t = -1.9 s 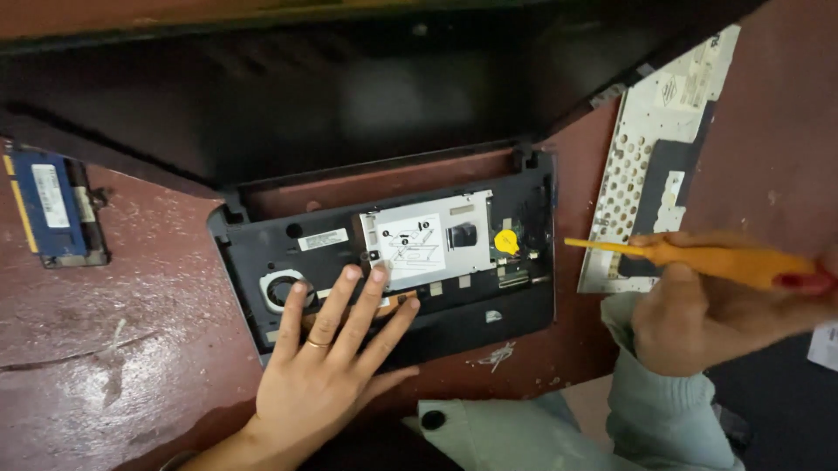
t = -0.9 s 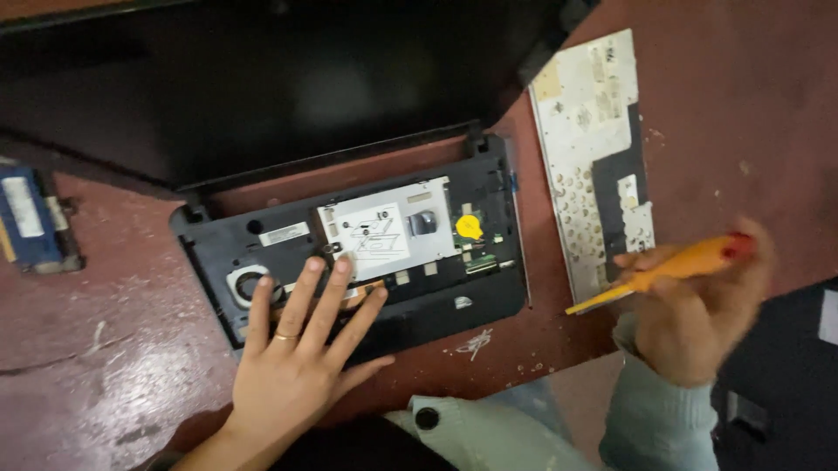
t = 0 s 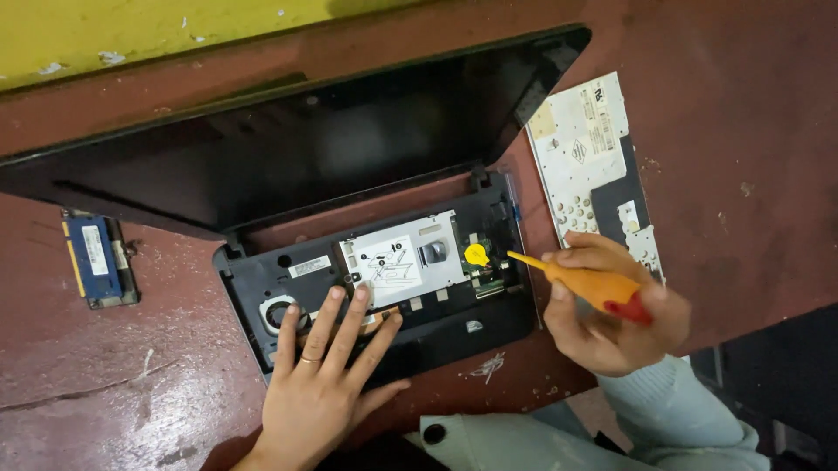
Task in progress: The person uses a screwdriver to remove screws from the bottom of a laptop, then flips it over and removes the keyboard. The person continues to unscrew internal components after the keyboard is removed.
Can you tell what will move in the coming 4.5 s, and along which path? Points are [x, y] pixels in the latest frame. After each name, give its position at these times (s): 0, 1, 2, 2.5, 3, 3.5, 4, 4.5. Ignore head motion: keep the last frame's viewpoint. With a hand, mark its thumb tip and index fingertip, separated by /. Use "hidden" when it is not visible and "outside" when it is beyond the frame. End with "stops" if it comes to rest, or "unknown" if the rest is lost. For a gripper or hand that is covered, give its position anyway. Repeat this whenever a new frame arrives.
orange screwdriver with red cap: [592, 285] [552, 292] [571, 289] [571, 278] [572, 288] [583, 279] [576, 273] [579, 281]
left hand: [411, 379]/[397, 314] [453, 356]/[427, 304] [558, 302]/[570, 277] [562, 289]/[572, 225] [561, 301]/[563, 266] [552, 285]/[580, 265] [561, 291]/[549, 270] [547, 287]/[576, 242]
right hand: [548, 279]/[644, 287] [566, 306]/[567, 281] [588, 343]/[597, 275] [568, 308]/[611, 271] [571, 333]/[596, 291] [618, 296]/[614, 271] [602, 286]/[622, 263] [606, 295]/[617, 274]

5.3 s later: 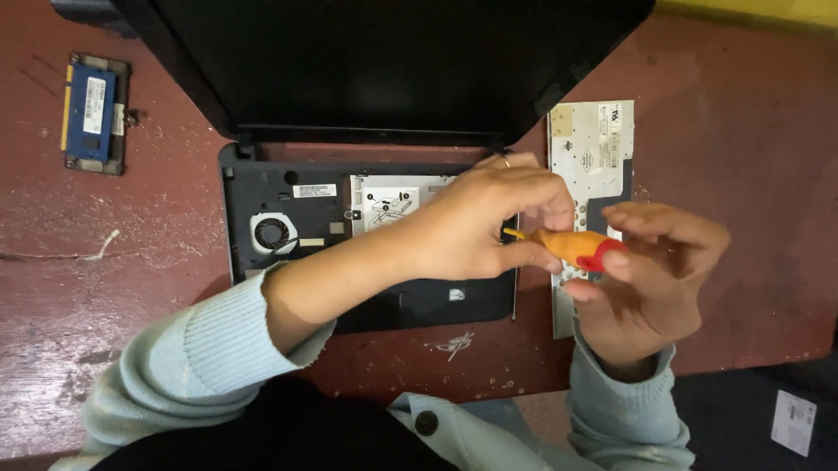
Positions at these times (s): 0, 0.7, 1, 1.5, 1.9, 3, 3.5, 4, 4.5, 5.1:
orange screwdriver with red cap: [576, 249] [582, 244] [583, 238] [584, 235] [598, 223] [579, 217] [540, 183] [539, 171] [540, 173] [508, 157]
laptop keyboard with silver backing: [591, 213] [591, 213] [591, 213] [591, 213] [591, 213] [591, 213] [591, 213] [591, 229] [679, 195] [606, 197]
left hand: [562, 269]/[560, 238] [558, 267]/[558, 233] [559, 257]/[572, 236] [556, 250]/[572, 229] [569, 245]/[580, 216] [580, 229]/[593, 199] [552, 184]/[558, 170] [548, 197]/[549, 163] [551, 200]/[551, 182] [525, 188]/[522, 175]
right hand: [574, 278]/[607, 255] [593, 263]/[631, 225] [609, 264]/[637, 230] [616, 257]/[644, 227] [663, 249]/[701, 213] [638, 205]/[668, 193] [609, 256]/[626, 246] [625, 304]/[610, 292] [667, 244]/[644, 222] [622, 255]/[646, 204]

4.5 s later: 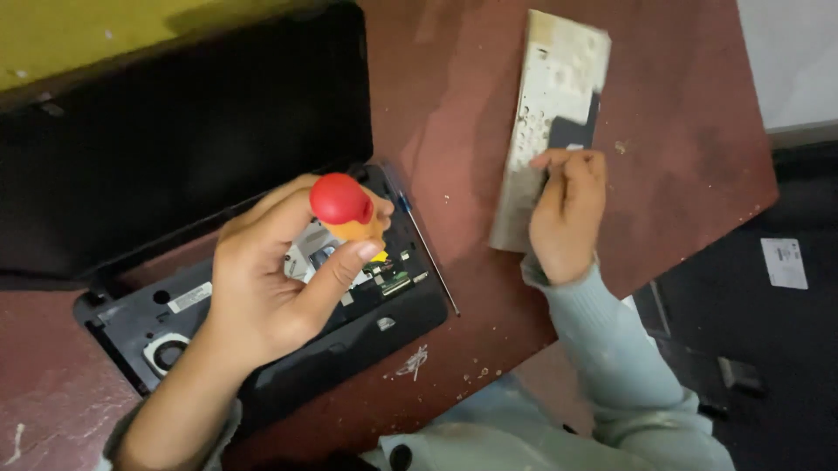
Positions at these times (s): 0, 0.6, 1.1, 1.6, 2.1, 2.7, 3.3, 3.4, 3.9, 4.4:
orange screwdriver with red cap: [352, 216] [329, 204] [327, 205] [333, 201] [336, 198] [396, 245] [435, 233] [428, 238] [422, 254] [390, 253]
laptop keyboard with silver backing: [551, 135] [498, 157] [466, 154] stops
left hand: [372, 239]/[373, 216] [360, 226]/[357, 211] [364, 227]/[351, 213] [363, 219]/[356, 200] [364, 216]/[360, 200] [396, 267]/[400, 229] [357, 356]/[333, 306] [356, 357]/[335, 308] [351, 354]/[334, 321] [330, 295]/[339, 244]
right hand: [568, 181]/[538, 169] [542, 202]/[538, 148] [529, 198]/[506, 157] [526, 201]/[509, 173] [477, 204]/[479, 186] [484, 242]/[499, 198] [409, 249]/[420, 216] [399, 250]/[412, 219] [394, 274]/[406, 223] [406, 271]/[401, 267]

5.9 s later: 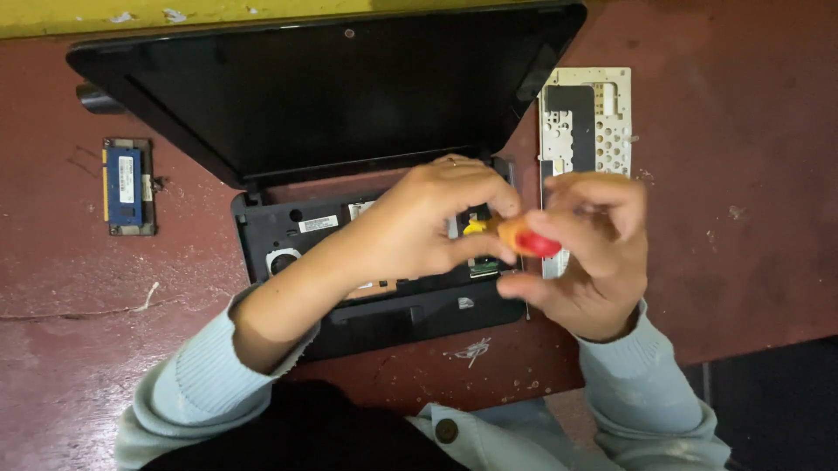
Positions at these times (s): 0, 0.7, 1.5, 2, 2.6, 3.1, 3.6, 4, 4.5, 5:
orange screwdriver with red cap: [522, 237] [521, 235] [511, 236] [519, 233] [508, 225] [474, 242] [471, 249] [475, 252] [437, 282] [435, 267]
left hand: [520, 261]/[513, 222] [509, 280]/[510, 229] [510, 253]/[497, 231] [508, 249]/[504, 222] [514, 253]/[490, 212] [509, 240]/[479, 209] [519, 257]/[480, 214] [523, 256]/[483, 214] [487, 291]/[467, 242] [473, 281]/[460, 238]
right hand: [513, 268]/[530, 220] [521, 256]/[540, 228] [534, 269]/[538, 233] [537, 256]/[543, 219] [582, 208]/[581, 169] [521, 209]/[507, 185] [528, 190]/[518, 189] [511, 212]/[503, 186] [593, 214]/[600, 208] [582, 226]/[586, 205]

